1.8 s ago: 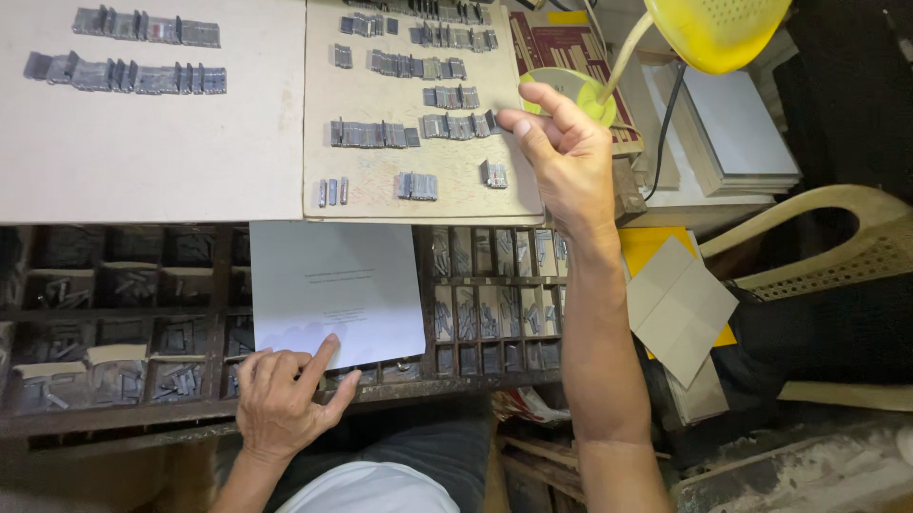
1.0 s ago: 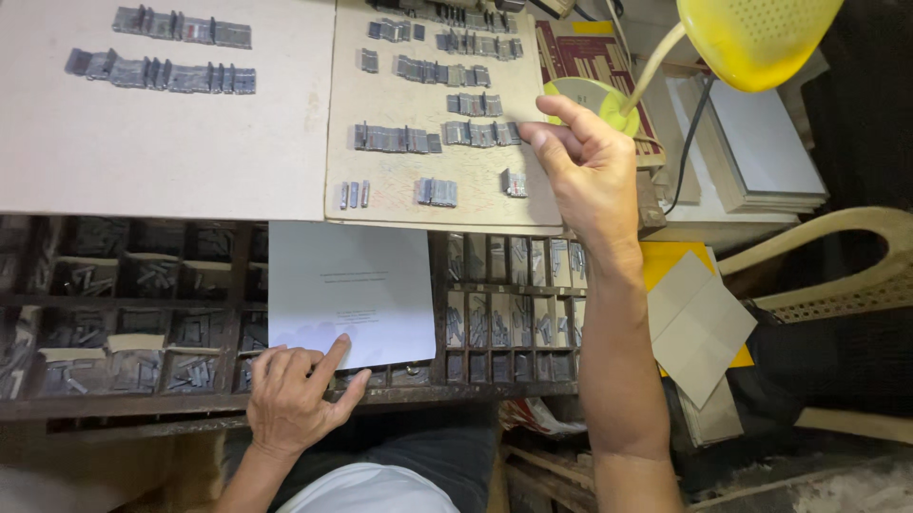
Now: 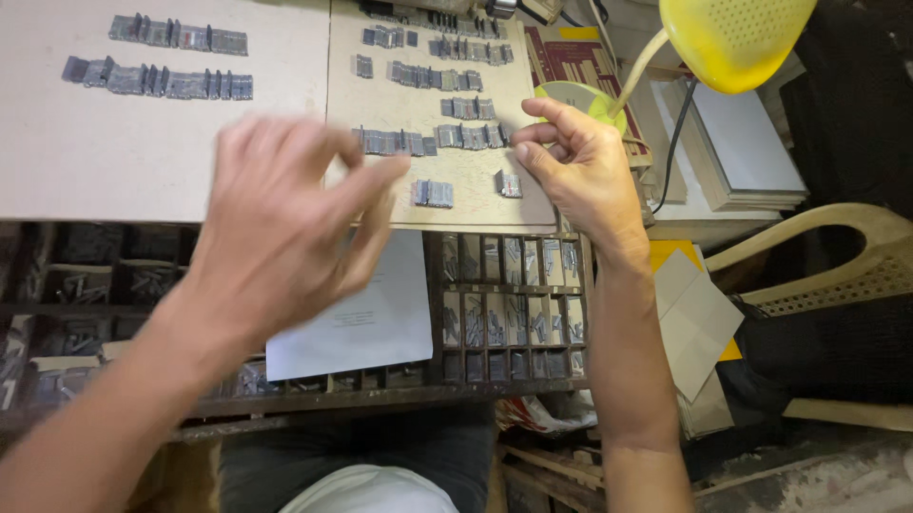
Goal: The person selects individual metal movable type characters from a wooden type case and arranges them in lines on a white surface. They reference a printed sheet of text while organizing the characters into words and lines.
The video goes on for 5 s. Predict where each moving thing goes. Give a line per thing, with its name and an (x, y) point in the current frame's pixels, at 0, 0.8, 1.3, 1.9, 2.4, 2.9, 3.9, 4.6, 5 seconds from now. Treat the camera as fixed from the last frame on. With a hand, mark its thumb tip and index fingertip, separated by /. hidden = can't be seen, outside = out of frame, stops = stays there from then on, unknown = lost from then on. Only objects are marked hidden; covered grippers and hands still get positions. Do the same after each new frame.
left hand: (388, 201)/(390, 176) (423, 135)/(422, 147) (416, 134)/(424, 137) (291, 352)/(304, 329) (277, 344)/(287, 331) (285, 338)/(292, 322) (279, 352)/(287, 340) stops
right hand: (519, 144)/(523, 103) (518, 148)/(505, 117) (524, 142)/(512, 110) (536, 144)/(542, 89) unknown

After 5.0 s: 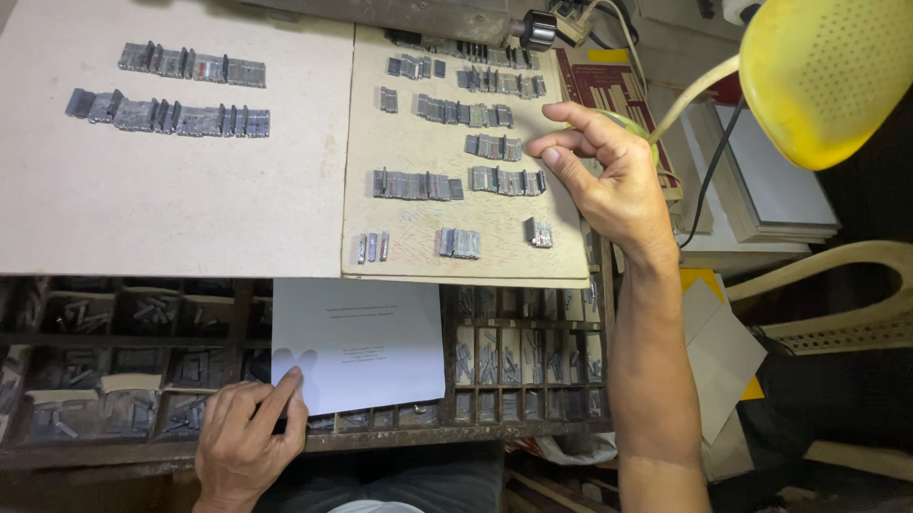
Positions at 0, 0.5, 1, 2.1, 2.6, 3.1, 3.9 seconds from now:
small bunch of metal type pieces: (445, 187) (445, 187) (445, 187) (445, 187) (438, 193) (448, 204) (438, 166)
right hand: (541, 153)/(546, 111) (535, 152)/(532, 117) (579, 156)/(579, 121) (470, 214)/(463, 149) (430, 205)/(411, 133) (452, 199)/(434, 139) (431, 202)/(434, 192)

